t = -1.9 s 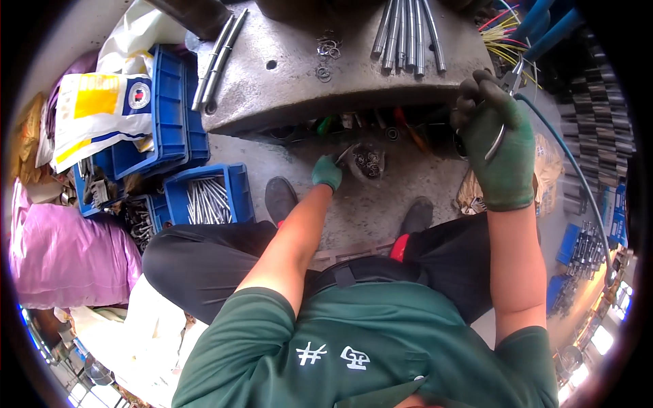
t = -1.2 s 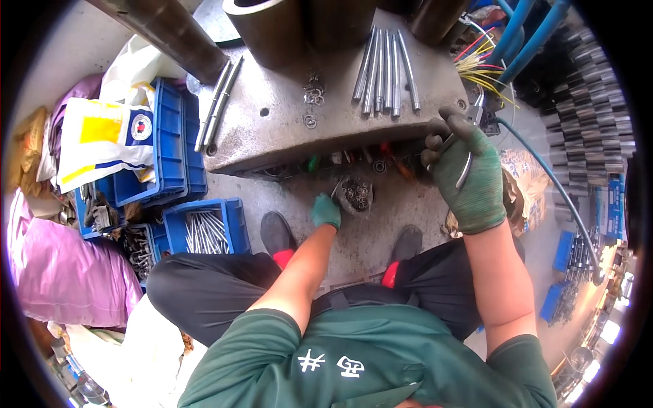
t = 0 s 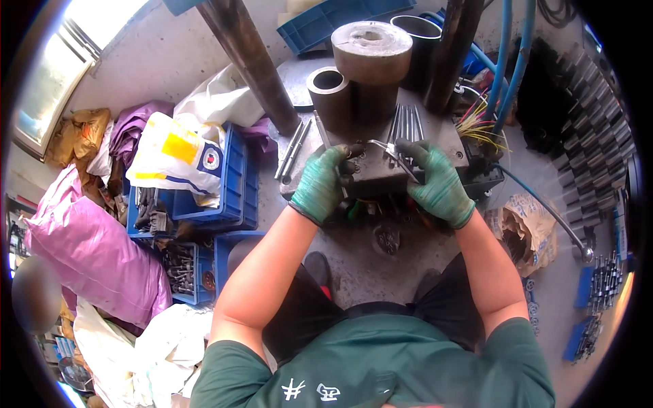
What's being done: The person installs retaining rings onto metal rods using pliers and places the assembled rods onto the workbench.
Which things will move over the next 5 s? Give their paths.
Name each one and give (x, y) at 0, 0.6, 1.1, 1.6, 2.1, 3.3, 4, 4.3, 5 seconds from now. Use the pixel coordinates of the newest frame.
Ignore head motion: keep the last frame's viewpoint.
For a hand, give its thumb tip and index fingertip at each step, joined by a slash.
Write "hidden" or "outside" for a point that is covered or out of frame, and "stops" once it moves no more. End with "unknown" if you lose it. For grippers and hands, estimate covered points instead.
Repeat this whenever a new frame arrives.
bent-nose snap ring pliers: (396, 156) (390, 165) (408, 144) (420, 162) (393, 187) (367, 189) (387, 144) (389, 140) (396, 142)
steel rod: (329, 151) (334, 151) (350, 146) (363, 161) (371, 169) (325, 133) (320, 142) (356, 152) (360, 150)
small retaining ring: (361, 149) (358, 152) (380, 120) (390, 149) hidden hidden hidden hidden hidden
left hand: (342, 146)/(351, 149) (351, 146)/(349, 150) (340, 153)/(350, 151) (352, 163)/(355, 156) (350, 176)/(367, 169) (316, 144)/(326, 128) (333, 156)/(334, 142) (367, 163)/(363, 149) (366, 161)/(361, 155)
right hand: (415, 182)/(400, 143) (411, 177)/(390, 148) (416, 164)/(410, 136) (430, 181)/(414, 153) (406, 204)/(385, 180) (375, 189)/(371, 176) (373, 162)/(377, 156) (374, 161)/(376, 155) (378, 157)/(380, 150)

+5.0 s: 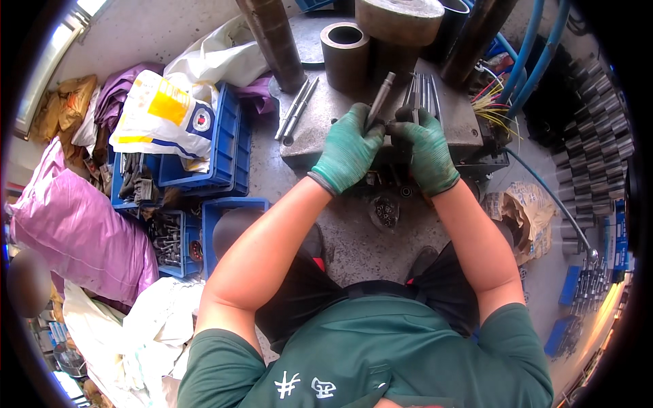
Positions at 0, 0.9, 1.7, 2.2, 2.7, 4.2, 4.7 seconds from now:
bent-nose snap ring pliers: (415, 110) (427, 114) (417, 120) (401, 131) (396, 131) (425, 116) (420, 143)
steel rod: (372, 114) (355, 101) (352, 100) (351, 100) (345, 98) (362, 107) (383, 130)
small retaining ring: hidden hidden hidden (364, 116) (364, 115) (391, 87) hidden
left hand: (379, 127)/(373, 120) (359, 110)/(353, 100) (356, 113)/(352, 106) (355, 109)/(352, 109) (352, 107)/(355, 105) (353, 111)/(357, 102) (368, 132)/(376, 118)
right hand: (394, 124)/(396, 116) (416, 105)/(403, 105) (426, 149)/(421, 108) (414, 158)/(407, 118) (414, 151)/(400, 116) (428, 134)/(422, 105) (430, 161)/(415, 131)

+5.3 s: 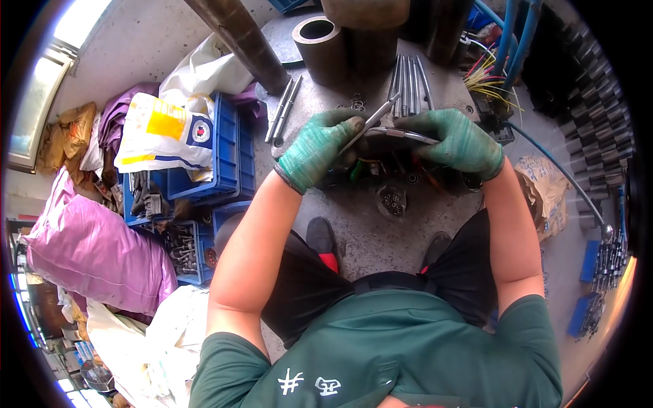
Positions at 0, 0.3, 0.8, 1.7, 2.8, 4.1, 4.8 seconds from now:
bent-nose snap ring pliers: (406, 135) (399, 133) (434, 89) (431, 96) (434, 114) (381, 158) (393, 87)
steel rod: (368, 124) (354, 121) (287, 91) (278, 110) stops
steel rod: (425, 84) (425, 84) (425, 84) (395, 82) (340, 141) (356, 134) (319, 124)
left hand: (360, 119)/(367, 123) (347, 108)/(362, 117) (287, 105)/(289, 82) (353, 105)/(355, 96) (341, 144)/(339, 134) (372, 140)/(371, 134) (329, 109)/(334, 109)
right hand: (421, 154)/(399, 121) (409, 156)/(389, 121) (432, 101)/(438, 83) (417, 120)/(423, 75) (419, 114)/(413, 103) (378, 152)/(378, 141) (383, 100)/(385, 87)

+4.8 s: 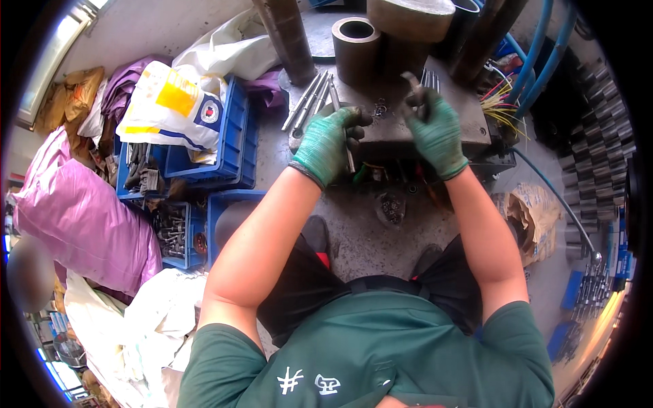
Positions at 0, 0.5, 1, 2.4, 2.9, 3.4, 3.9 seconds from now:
bent-nose snap ring pliers: (418, 99) (407, 129) (406, 137) (420, 151) (413, 150) (414, 149) (406, 145)
steel rod: (341, 122) (348, 129) (350, 128) (397, 128) (391, 118) (392, 117) (347, 94)
left hand: (355, 109)/(358, 109) (360, 116)/(363, 116) (361, 117)/(363, 118) (371, 133)/(388, 121) (369, 126)/(386, 111) (371, 117)/(387, 108) (345, 109)/(357, 88)
right hand: (407, 109)/(411, 98) (428, 151)/(413, 114) (426, 149)/(410, 121) (432, 169)/(412, 142) (424, 168)/(405, 137) (423, 170)/(407, 134) (415, 149)/(412, 133)

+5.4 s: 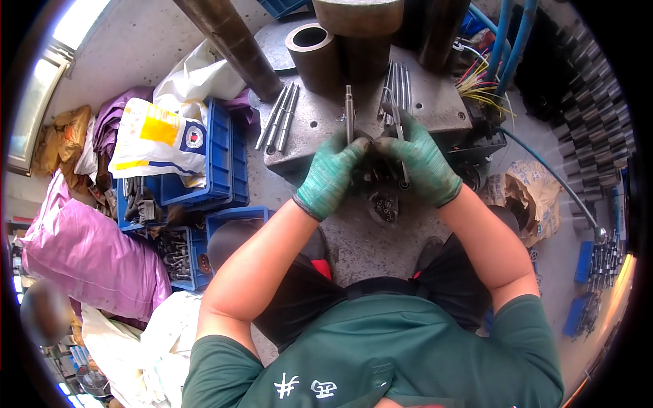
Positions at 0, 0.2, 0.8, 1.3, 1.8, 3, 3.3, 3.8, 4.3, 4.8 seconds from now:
bent-nose snap ring pliers: (398, 130) (387, 123) (373, 141) (378, 139) (406, 120) (396, 150) (398, 144) (433, 92) (448, 79) (461, 81)
steel rod: (350, 133) (326, 123) (313, 125) (318, 120) (342, 125) (353, 143) (336, 133) (278, 104) hidden hidden
bunch of steel rods: (283, 117) (283, 117) (283, 117) (283, 117) (283, 117) (283, 117) (283, 117) (283, 117) (257, 129) (217, 217)
small retaining ring: hidden hidden (338, 129) (346, 130) (367, 98) hidden hidden hidden hidden hidden
left hand: (366, 138)/(367, 137) (343, 128)/(348, 129) (331, 124)/(329, 124) (336, 126)/(337, 126) (333, 132)/(339, 113) (345, 138)/(360, 134) (338, 132)/(351, 125) (291, 119)/(272, 97) (278, 130)/(266, 125) (235, 214)/(236, 209)
right hand: (380, 144)/(375, 115) (392, 150)/(387, 106) (398, 156)/(376, 124) (403, 150)/(382, 122) (415, 134)/(404, 104) (409, 166)/(388, 133) (407, 168)/(384, 138) (427, 106)/(431, 88) (440, 94)/(439, 80) (449, 91)/(448, 83)

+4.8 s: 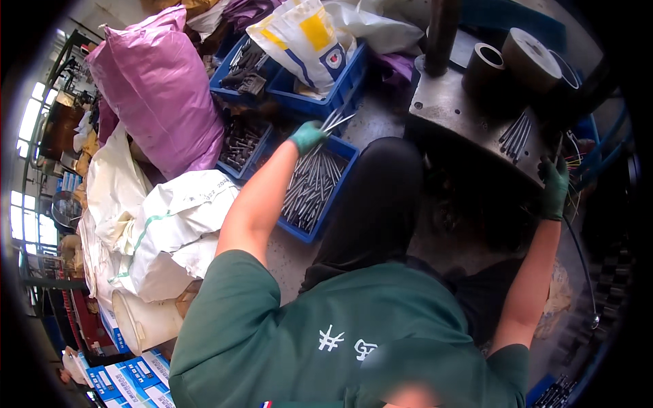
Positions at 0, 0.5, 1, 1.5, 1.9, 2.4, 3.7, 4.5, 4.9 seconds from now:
bent-nose snap ring pliers: (557, 158) (533, 150) (533, 148) (546, 145) (518, 144) (535, 157) (492, 150) (509, 155) (506, 161)
steel rod: (522, 142) (522, 142) (527, 141) (529, 141) (473, 116) (461, 134) (453, 118) (469, 127) (485, 137)
small retaining ring: hidden hidden hidden hidden hidden hidden (473, 126) (493, 127) hidden
left hand: (329, 138)/(331, 135) (295, 156)/(287, 149) (438, 66)/(440, 59) (481, 118)/(485, 109) (480, 113)/(481, 109) (459, 139)/(467, 128) (470, 117)/(468, 123) (470, 128)/(473, 122) (474, 144)/(486, 130)
right hand: (546, 159)/(548, 153) (526, 159)/(537, 153) (528, 152)/(535, 142) (532, 150)/(550, 132) (506, 151)/(508, 134) (529, 149)/(526, 138) (500, 169)/(500, 138) (510, 168)/(509, 144) (507, 180)/(500, 155)

